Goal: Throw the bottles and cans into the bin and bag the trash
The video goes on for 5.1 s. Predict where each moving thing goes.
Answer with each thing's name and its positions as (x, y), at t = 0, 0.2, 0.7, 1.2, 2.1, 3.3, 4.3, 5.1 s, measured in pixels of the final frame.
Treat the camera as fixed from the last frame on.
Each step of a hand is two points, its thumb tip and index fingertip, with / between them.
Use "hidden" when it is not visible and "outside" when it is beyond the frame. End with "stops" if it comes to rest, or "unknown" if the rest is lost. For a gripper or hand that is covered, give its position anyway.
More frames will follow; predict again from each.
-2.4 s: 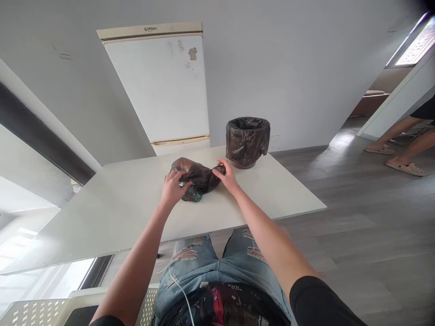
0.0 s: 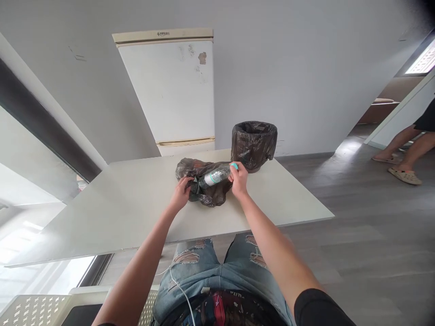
black plastic trash bag: (204, 183) (211, 185) (210, 187) (212, 179) (212, 179) (197, 179) (201, 187) (205, 184)
clear plastic bottle with teal cap: (217, 175) (220, 170) (202, 180) (173, 178) (130, 175) stops
clear plastic bottle with teal cap: hidden hidden hidden hidden (200, 190) (206, 193) (111, 197) (114, 199)
left hand: (189, 187)/(194, 179) (194, 184)/(198, 177) (197, 190)/(191, 183) unknown
right hand: (231, 165)/(231, 167) (244, 162)/(242, 169) (225, 170)/(219, 169) (207, 192)/(200, 191) (205, 194)/(198, 191) (228, 172)/(225, 172) (213, 179)/(211, 182) (224, 177)/(219, 165)

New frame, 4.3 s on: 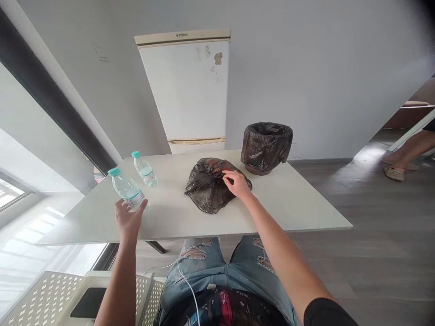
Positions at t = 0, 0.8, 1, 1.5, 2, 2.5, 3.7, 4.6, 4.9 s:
black plastic trash bag: (212, 185) (216, 182) (218, 184) (210, 183) (213, 186) (214, 187) (206, 194) stops
orange soda can: hidden hidden hidden hidden hidden (219, 172) (228, 192) (179, 175) (170, 172)
left hand: (148, 201)/(127, 198) (208, 200)/(209, 189) (213, 207)/(216, 202) (200, 189)/(201, 187) (207, 170)/(210, 157) (206, 173)/(211, 153) (190, 188)/(199, 183) unknown
right hand: (223, 178)/(221, 181) (234, 176)/(230, 164) (235, 179)/(231, 180) (227, 181)/(220, 174) (221, 188)/(216, 191) (224, 177)/(222, 167) (230, 204)/(233, 187) (220, 174)/(219, 176) (212, 172)/(210, 177)

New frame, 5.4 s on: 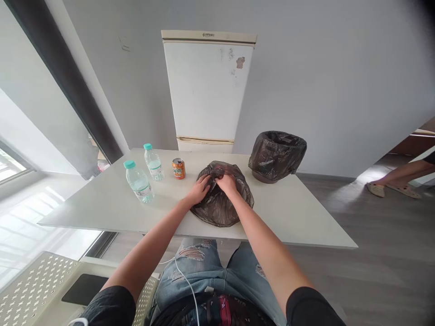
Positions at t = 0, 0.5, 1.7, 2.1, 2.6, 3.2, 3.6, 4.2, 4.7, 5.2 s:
black plastic trash bag: (221, 195) (225, 196) hidden (232, 197) (219, 207) (207, 233) (225, 208) (234, 203) (223, 196) (220, 195)
right hand: (216, 177)/(216, 173) (225, 194)/(233, 181) unknown

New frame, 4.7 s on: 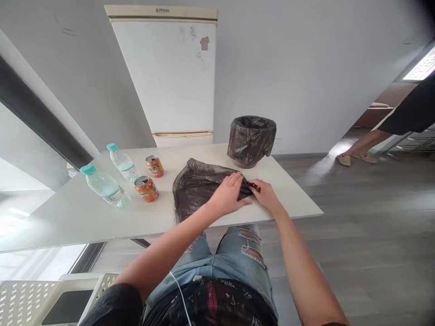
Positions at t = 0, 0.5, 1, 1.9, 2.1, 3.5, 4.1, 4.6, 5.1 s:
black plastic trash bag: (203, 188) (201, 188) (209, 190) (212, 189) (212, 188) (201, 189) stops
left hand: (248, 197)/(241, 175) (253, 199)/(249, 182) (221, 183)/(217, 173) (195, 177)/(191, 169) (195, 177)/(191, 169) (193, 177)/(192, 169) (201, 179)/(205, 171) (203, 184)/(204, 174) (199, 177)/(200, 171)
right hand: (250, 185)/(247, 182) (252, 188)/(249, 190) (256, 186)/(251, 189) (265, 179)/(264, 182) (254, 180)/(260, 190) (204, 183)/(209, 173) (204, 185)/(201, 174) (204, 188)/(202, 177) (212, 175)/(210, 169)

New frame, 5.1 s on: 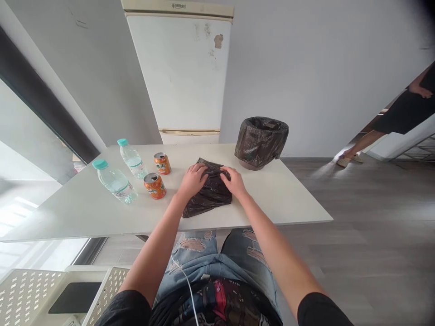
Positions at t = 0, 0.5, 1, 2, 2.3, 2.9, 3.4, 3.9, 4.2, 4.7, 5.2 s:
black plastic trash bag: (211, 188) (210, 199) (215, 203) (224, 193) (222, 193) (222, 193) (223, 193) (223, 193) (223, 192) (227, 206) (223, 214)
left hand: (207, 176)/(209, 170) (184, 237)/(199, 221) (190, 220)/(201, 216) (229, 199)/(228, 182) (226, 197)/(226, 183) (226, 197)/(227, 183) (226, 197)/(227, 183) (226, 194)/(227, 179) (220, 196)/(221, 192) (215, 228)/(220, 222) (201, 226)/(211, 225)
right hand: (221, 175)/(218, 169) (231, 231)/(225, 213) (239, 215)/(232, 215) (240, 193)/(240, 183) (226, 195)/(226, 184) (228, 195)/(227, 183) (228, 196)/(229, 184) (237, 191)/(238, 176) (237, 197)/(233, 194) (255, 208)/(237, 199) (247, 225)/(228, 210)

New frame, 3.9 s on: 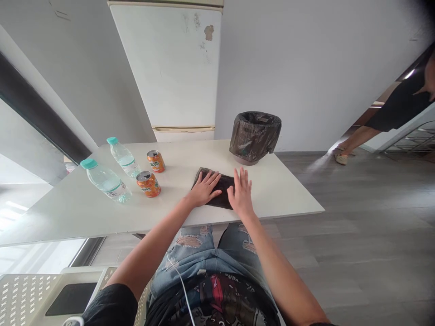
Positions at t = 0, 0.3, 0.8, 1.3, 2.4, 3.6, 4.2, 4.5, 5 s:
black plastic trash bag: (218, 188) (217, 188) (221, 202) (218, 209) (216, 192) (214, 191) (217, 209) (218, 199) (216, 197)
left hand: (221, 190)/(222, 175) (214, 192)/(216, 187) (210, 223)/(216, 217) (197, 222)/(206, 220) (214, 196)/(215, 183) (202, 185)/(204, 177) (208, 234)/(211, 207) (210, 197)/(209, 194) (217, 203)/(221, 190)
right hand: (231, 186)/(233, 171) (231, 192)/(228, 189) (249, 202)/(232, 194) (242, 219)/(222, 205) (214, 192)/(210, 182) (228, 182)/(221, 173) (234, 220)/(219, 215) (228, 197)/(227, 189) (217, 197)/(212, 186)

